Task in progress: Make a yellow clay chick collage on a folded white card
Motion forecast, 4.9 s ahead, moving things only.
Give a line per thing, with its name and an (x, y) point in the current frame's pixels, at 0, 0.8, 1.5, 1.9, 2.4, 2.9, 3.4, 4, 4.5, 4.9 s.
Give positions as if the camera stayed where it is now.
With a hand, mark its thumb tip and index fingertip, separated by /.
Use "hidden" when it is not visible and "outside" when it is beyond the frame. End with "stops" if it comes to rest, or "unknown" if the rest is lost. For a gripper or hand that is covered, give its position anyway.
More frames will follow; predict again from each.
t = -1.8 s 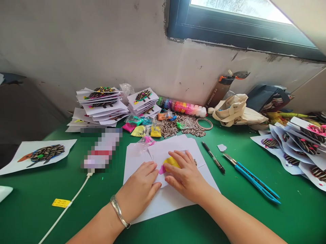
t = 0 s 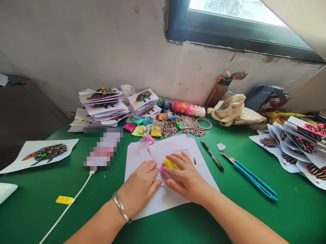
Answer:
left hand: (159, 179)/(163, 173) (159, 180)/(163, 173) (157, 176)/(159, 174) (158, 178)/(159, 176) (158, 177)/(159, 175) (158, 177)/(160, 176) (158, 176)/(160, 177) (157, 175)/(159, 178) (159, 177)/(163, 169) (164, 183)/(166, 166)
right hand: (167, 181)/(163, 174) (166, 184)/(162, 174) (165, 184)/(162, 172) (165, 181)/(163, 170) (165, 181)/(163, 170) (165, 179)/(164, 167) (166, 180)/(164, 171) (166, 182)/(165, 178) (200, 154)/(201, 159) (198, 158)/(199, 163)

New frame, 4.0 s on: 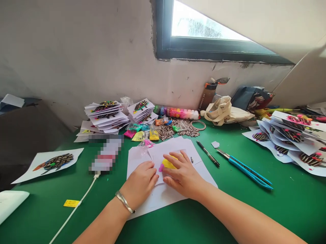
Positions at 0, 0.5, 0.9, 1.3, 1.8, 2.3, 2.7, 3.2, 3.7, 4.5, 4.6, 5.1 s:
dark striped sunflower seed: (192, 160) (192, 160) (188, 158) (184, 156) (179, 153) hidden hidden hidden hidden (167, 155) stops
left hand: (156, 173)/(159, 176) (158, 175)/(162, 168) (163, 181)/(165, 166) (163, 181)/(165, 163) (160, 180)/(162, 165) (156, 181)/(160, 169) (156, 180)/(160, 170) (156, 179)/(160, 170) (156, 179)/(161, 170) (160, 180)/(164, 166) stops
right hand: (165, 178)/(164, 176) (196, 152)/(197, 156) (194, 157)/(196, 161) (195, 159)/(196, 163) (182, 152)/(179, 154) (165, 167)/(160, 171) (164, 169)/(161, 172) (164, 168)/(161, 171) (168, 160)/(163, 164) (173, 153)/(167, 154) stops

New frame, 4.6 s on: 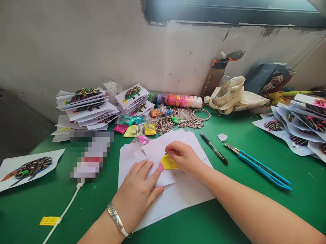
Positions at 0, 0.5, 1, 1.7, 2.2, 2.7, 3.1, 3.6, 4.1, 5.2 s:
left hand: (158, 186)/(163, 169) (158, 185)/(163, 167) (158, 185)/(159, 165) (154, 180)/(159, 166) (154, 181)/(159, 167) (154, 180)/(159, 166) (154, 181)/(161, 165) stops
right hand: (172, 152)/(166, 153) (172, 151)/(165, 153) (170, 152)/(163, 153) (163, 168)/(158, 172) (164, 166)/(158, 170) (166, 166)/(159, 170) (170, 154)/(166, 157) (171, 152)/(166, 153) (172, 151)/(166, 152) (165, 159)/(163, 165)

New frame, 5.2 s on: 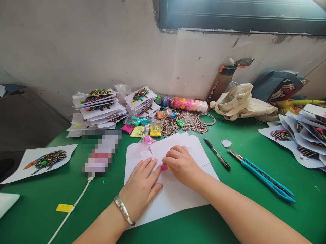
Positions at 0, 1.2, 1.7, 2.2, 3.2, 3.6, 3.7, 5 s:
right hand: (168, 161)/(166, 166) (168, 162)/(164, 167) (166, 165)/(161, 170) (165, 166)/(162, 170) (167, 168)/(164, 171) stops

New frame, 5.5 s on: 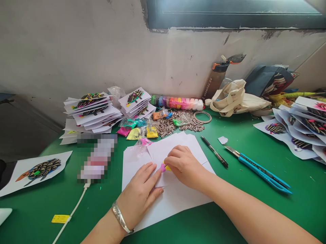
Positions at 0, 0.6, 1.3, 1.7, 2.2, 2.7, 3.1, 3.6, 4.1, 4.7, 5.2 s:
dark striped sunflower seed: hidden hidden (184, 151) (188, 146) stops
left hand: (159, 188)/(162, 171) (160, 187)/(164, 169) (165, 185)/(165, 165) (166, 186)/(166, 163) (166, 186)/(167, 165) (167, 187)/(169, 167) (168, 188)/(166, 165) (169, 188)/(165, 163) (169, 188)/(165, 162) unknown
right hand: (170, 163)/(167, 167) (179, 150)/(174, 155) (189, 149)/(184, 151) (192, 146)/(188, 147) (191, 178)/(183, 163) (182, 191)/(173, 170) (177, 192)/(169, 169) (175, 191)/(168, 166) (173, 189)/(166, 165) (169, 185)/(163, 162) (169, 183)/(164, 161)

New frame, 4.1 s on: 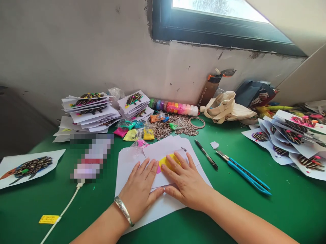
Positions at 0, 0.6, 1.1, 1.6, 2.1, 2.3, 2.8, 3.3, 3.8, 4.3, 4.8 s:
right hand: (166, 191)/(161, 167) (163, 186)/(159, 165) (163, 185)/(159, 164) (166, 178)/(163, 161) (165, 178)/(162, 162) (165, 177)/(163, 160) (167, 174)/(166, 158) (175, 180)/(173, 160) (178, 173)/(176, 157) (183, 179)/(178, 162) (185, 179)/(180, 165)

